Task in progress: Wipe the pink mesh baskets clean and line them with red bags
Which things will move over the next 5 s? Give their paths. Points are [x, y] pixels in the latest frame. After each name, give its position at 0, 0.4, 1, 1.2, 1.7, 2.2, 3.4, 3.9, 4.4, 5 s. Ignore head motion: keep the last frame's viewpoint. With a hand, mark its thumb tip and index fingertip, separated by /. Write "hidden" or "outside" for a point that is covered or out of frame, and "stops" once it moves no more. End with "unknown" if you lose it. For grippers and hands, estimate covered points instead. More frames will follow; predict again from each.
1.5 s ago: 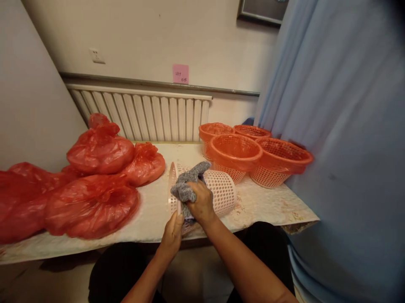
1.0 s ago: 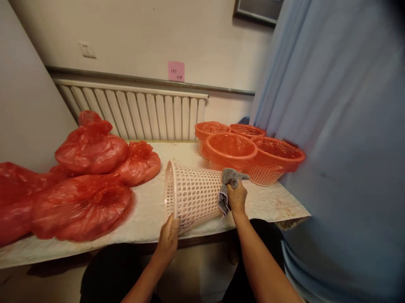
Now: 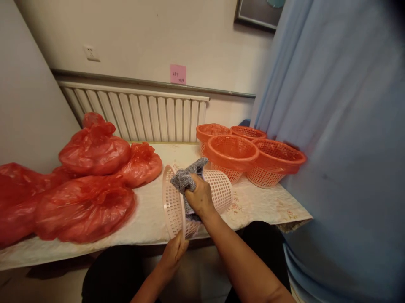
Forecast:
gray cleaning cloth: [187, 179] [194, 182] [225, 194] [203, 202] [189, 183] [195, 186] [191, 188] [228, 181] [230, 187] [220, 215]
left hand: [189, 237]/[194, 230] [189, 212]/[192, 209] [184, 213]/[191, 212] [183, 213]/[191, 211] [188, 235]/[194, 227] [191, 218]/[196, 214] [185, 224]/[189, 218] [187, 229]/[191, 222] [185, 213]/[192, 211] [181, 201]/[188, 202]
right hand: [189, 187]/[184, 181] [198, 191]/[191, 185] [224, 202]/[224, 195] [201, 214]/[200, 203] [191, 191]/[186, 183] [199, 196]/[193, 189] [189, 195]/[186, 190] [229, 184]/[227, 181] [230, 191]/[230, 187] [225, 210]/[225, 209]

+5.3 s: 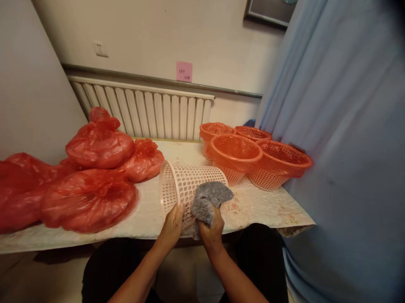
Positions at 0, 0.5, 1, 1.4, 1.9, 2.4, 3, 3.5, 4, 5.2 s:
gray cleaning cloth: [208, 200] [192, 186] [202, 179] [224, 178] [226, 183] [225, 201] [187, 191] [209, 179] [224, 193] [232, 184]
left hand: [183, 203]/[191, 203] [184, 219]/[191, 216] [183, 223]/[189, 216] [182, 227]/[188, 218] [181, 207]/[188, 207] [175, 206]/[184, 208] [175, 214]/[185, 214] [177, 219]/[186, 216] [178, 218]/[187, 216] [179, 229]/[187, 219]
right hand: [202, 215]/[205, 203] [188, 198]/[184, 187] [200, 187]/[196, 183] [222, 183]/[221, 180] [223, 187]/[223, 185] [218, 210]/[221, 202] [183, 205]/[180, 193] [209, 186]/[204, 181] [218, 203]/[220, 196] [231, 184]/[230, 183]

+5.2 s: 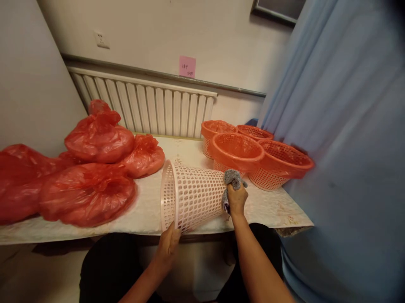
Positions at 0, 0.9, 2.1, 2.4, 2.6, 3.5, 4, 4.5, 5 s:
gray cleaning cloth: [232, 183] [185, 195] [210, 202] [186, 196] [184, 185] [196, 182] [228, 188] [189, 194] [198, 176]
left hand: [179, 226]/[187, 217] [173, 208]/[183, 212] [175, 210]/[185, 213] [174, 215]/[184, 217] [175, 219]/[184, 220] [178, 212]/[186, 218] [177, 212]/[187, 214] [177, 216]/[188, 213] [177, 223]/[187, 215]
right hand: [231, 183]/[230, 182] [179, 209]/[176, 201] [203, 216]/[206, 204] [180, 211]/[179, 199] [181, 197]/[177, 189] [195, 194]/[191, 186] [226, 192]/[226, 188] [184, 208]/[182, 199] [199, 184]/[194, 178]

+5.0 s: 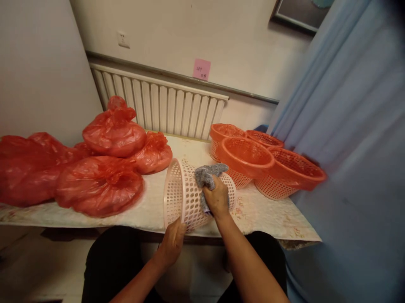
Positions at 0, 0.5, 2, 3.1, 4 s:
gray cleaning cloth: [208, 178] [237, 191] [234, 195] [230, 184] [211, 205]
left hand: [185, 222]/[194, 215] [184, 218]/[192, 214] [180, 207]/[184, 217] [183, 226]/[192, 217] [180, 201]/[185, 210]
right hand: [208, 185]/[204, 179] [236, 192]/[236, 190] [230, 196]/[231, 194] [228, 185]/[227, 184] [204, 218]/[205, 206]

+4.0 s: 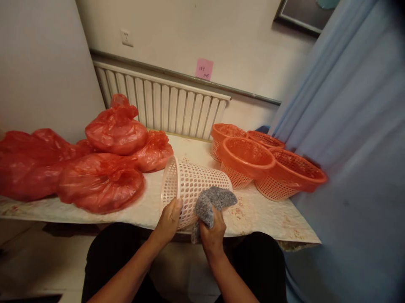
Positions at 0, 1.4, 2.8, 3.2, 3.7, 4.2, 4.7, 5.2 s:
pale pink mesh basket: [195, 192] [191, 185] [200, 184] [197, 186] [192, 187] stops
gray cleaning cloth: [211, 204] [226, 184] [227, 195] [217, 201] [191, 185] [226, 182] [202, 199] [211, 171]
left hand: [181, 198]/[185, 208] [179, 189]/[185, 197] [178, 191]/[184, 196] [178, 192]/[184, 201] [177, 194]/[186, 198] stops
right hand: [204, 216]/[205, 205] [224, 185]/[225, 184] [226, 199]/[227, 194] [214, 213]/[215, 202] [190, 199]/[188, 186] [225, 182]/[224, 182] [197, 211]/[200, 198] [209, 176]/[208, 172]

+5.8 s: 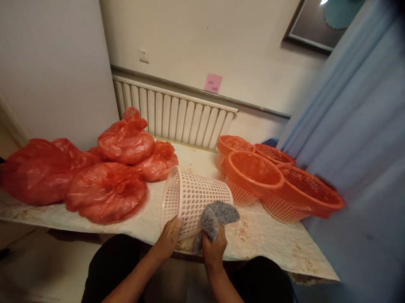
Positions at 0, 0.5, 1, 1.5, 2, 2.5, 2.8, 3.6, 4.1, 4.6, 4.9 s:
gray cleaning cloth: [216, 218] [196, 190] [205, 190] [237, 201] [204, 212] [210, 189] [239, 204] [195, 188] [203, 195] [242, 215] [204, 216]
left hand: [183, 217]/[193, 220] [184, 234]/[193, 223] [193, 212]/[198, 205] [192, 215]/[197, 208] [186, 214]/[195, 210] [183, 223]/[192, 220] [182, 226]/[192, 222] [181, 232]/[190, 232] [186, 216]/[194, 213] [188, 219]/[196, 216] [189, 218]/[198, 217]
right hand: [208, 229]/[213, 217] [196, 199]/[192, 192] [204, 197]/[202, 194] [236, 201]/[235, 202] [197, 226]/[198, 213] [209, 196]/[206, 190] [236, 204]/[235, 204] [193, 196]/[190, 191] [202, 204]/[199, 198] [235, 217]/[237, 214] [198, 229]/[198, 216]

